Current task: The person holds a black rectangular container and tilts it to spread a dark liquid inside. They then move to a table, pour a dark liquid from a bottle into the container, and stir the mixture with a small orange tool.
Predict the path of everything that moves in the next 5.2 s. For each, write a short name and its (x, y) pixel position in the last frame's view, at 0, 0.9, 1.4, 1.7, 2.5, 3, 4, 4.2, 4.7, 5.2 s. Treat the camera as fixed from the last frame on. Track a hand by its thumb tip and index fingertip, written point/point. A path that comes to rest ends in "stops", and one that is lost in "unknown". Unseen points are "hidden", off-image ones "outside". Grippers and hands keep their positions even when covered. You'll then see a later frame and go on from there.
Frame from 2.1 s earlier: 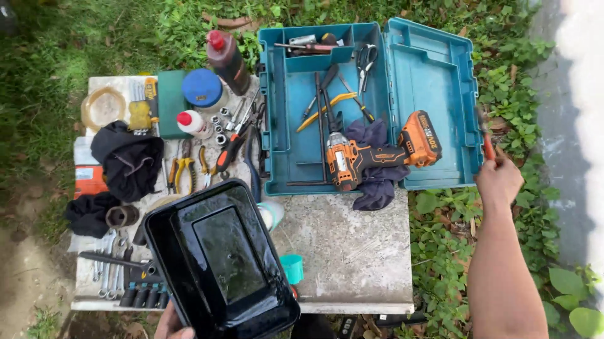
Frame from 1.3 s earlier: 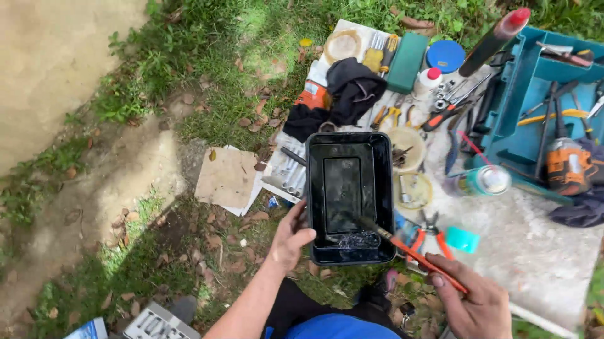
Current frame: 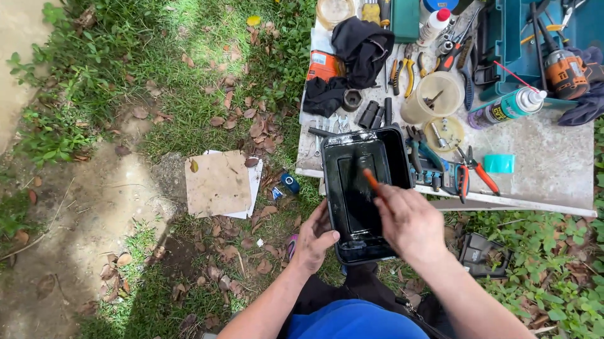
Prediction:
black rectangular plastic container: (367, 194) (360, 201) (356, 199) (358, 200) (355, 201) (355, 206) (352, 204) (345, 201) (350, 204) (350, 200)
small orange-handled brush: (372, 181) (346, 193) (358, 167) (358, 160) (403, 186) (423, 169) (386, 186) (373, 225) (332, 197) (331, 201)
left hand: (340, 239)/(332, 198) (329, 235)/(327, 201) (327, 235)/(320, 199) (330, 233)/(321, 199) (324, 237)/(316, 199) (321, 243)/(313, 202) (320, 239)/(309, 202) (319, 236)/(305, 203) (323, 242)/(315, 207) (319, 243)/(314, 203)
right hand: (380, 203)/(381, 194) (355, 213)/(354, 202) (368, 182)/(368, 175) (370, 177)/(370, 171) (429, 207)/(428, 193) (457, 187)/(454, 175) (399, 210)/(399, 195) (384, 242)/(384, 227) (341, 211)/(342, 201) (345, 216)/(346, 208)

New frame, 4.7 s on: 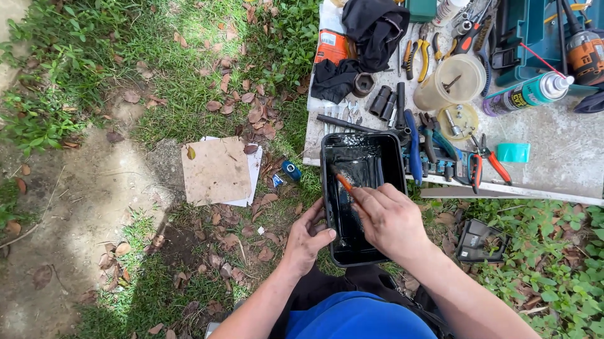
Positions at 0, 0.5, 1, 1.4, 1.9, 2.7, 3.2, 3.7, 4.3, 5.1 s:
black rectangular plastic container: (363, 193) (363, 188) (363, 185) (360, 181) (360, 176) (368, 179) (356, 178) (355, 175) (362, 174) (358, 172)
small orange-handled brush: (348, 187) (347, 191) (362, 197) (390, 201) (385, 197) (359, 206) (349, 218) (372, 222) (369, 235) (369, 230)
left hand: (336, 233)/(326, 196) (332, 233)/(325, 192) (330, 226)/(321, 186) (327, 223)/(319, 184) (326, 218)/(320, 180) (326, 222)/(322, 181) (318, 220)/(316, 178) (313, 217)/(308, 173) (315, 217)/(314, 171) (314, 216)/(306, 170)
right hand: (357, 201)/(358, 191) (361, 207)/(363, 199) (380, 218)/(379, 206) (401, 222)/(402, 214) (401, 225)/(400, 213) (380, 223)/(379, 220) (364, 225)/(367, 225) (395, 231)/(386, 222) (387, 247)/(382, 237) (383, 242)/(381, 234)

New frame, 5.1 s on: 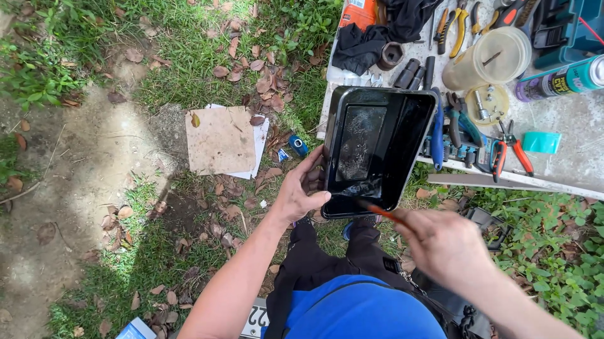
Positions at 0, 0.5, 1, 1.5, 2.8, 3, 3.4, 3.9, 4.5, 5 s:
black rectangular plastic container: (377, 153) (370, 154) (367, 158) (371, 162) (372, 154) (367, 147) (373, 152) (371, 150) (367, 145) (373, 155)
small orange-handled brush: (385, 214) (406, 220) (420, 187) (412, 171) (416, 127) (405, 163) (429, 112) (418, 124) (394, 191) (414, 133)
left hand: (328, 196)/(322, 147) (332, 195)/(323, 146) (346, 201)/(326, 155) (361, 208)/(338, 160) (367, 200)/(333, 154) (366, 196)/(331, 149) (367, 198)/(338, 151) (364, 200)/(332, 153) (363, 199)/(331, 147) (361, 205)/(332, 155)
right hand: (399, 227)/(397, 219) (429, 238)/(424, 224) (427, 217)/(429, 204) (420, 189)/(424, 183) (427, 152)/(426, 143) (420, 183)/(419, 175) (437, 134)/(442, 127) (429, 145)/(430, 138) (413, 216)/(410, 206) (428, 154)/(427, 145)

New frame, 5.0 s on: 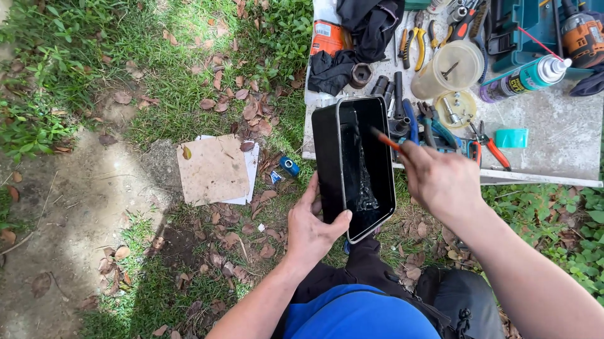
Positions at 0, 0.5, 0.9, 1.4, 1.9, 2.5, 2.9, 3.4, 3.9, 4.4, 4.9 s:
black rectangular plastic container: (354, 167) (353, 172) (351, 170) (363, 168) (372, 159) (297, 138) (282, 143) (282, 150) (281, 170) (273, 174) (276, 161)
small orange-handled brush: (389, 142) (391, 170) (386, 189) (406, 172) (411, 133) (272, 137) (231, 176) (221, 159) (237, 143) (259, 120) (227, 161)
left hand: (349, 216)/(317, 171) (335, 218)/(310, 176) (328, 219)/(306, 178) (335, 220)/(317, 178) (336, 208)/(328, 168) (240, 162)/(261, 141) (223, 156)/(250, 143) (224, 163)/(249, 153) (223, 175)/(252, 162) (217, 179)/(242, 163) (216, 169)/(247, 155)
right hand: (404, 160)/(403, 153) (407, 188)/(406, 176) (406, 209)/(403, 196) (424, 189)/(422, 179) (424, 155)/(422, 145) (279, 159)/(282, 150) (237, 190)/(244, 182) (226, 170)/(236, 161) (245, 151)/(257, 146) (266, 138)/(270, 131) (235, 173)/(245, 167)

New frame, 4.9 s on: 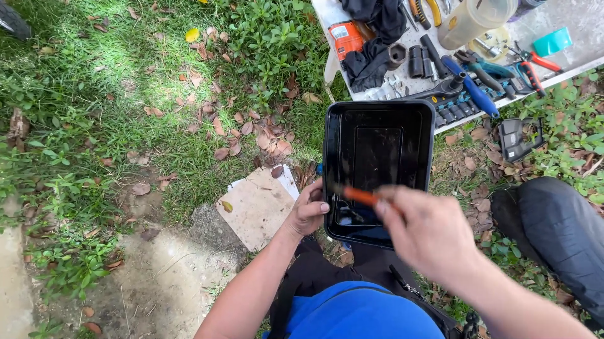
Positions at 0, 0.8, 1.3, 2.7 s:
black rectangular plastic container: (377, 172) (374, 163) (370, 159) (376, 140)
small orange-handled brush: (361, 196) (365, 197) (369, 219) (380, 220)
left hand: (328, 208)/(341, 181) (326, 205)/(336, 172) (323, 202)/(333, 169) (332, 194)/(321, 148)
right hand: (383, 203)/(379, 192) (385, 204)/(381, 195) (394, 232)/(387, 218) (401, 234)/(401, 225)

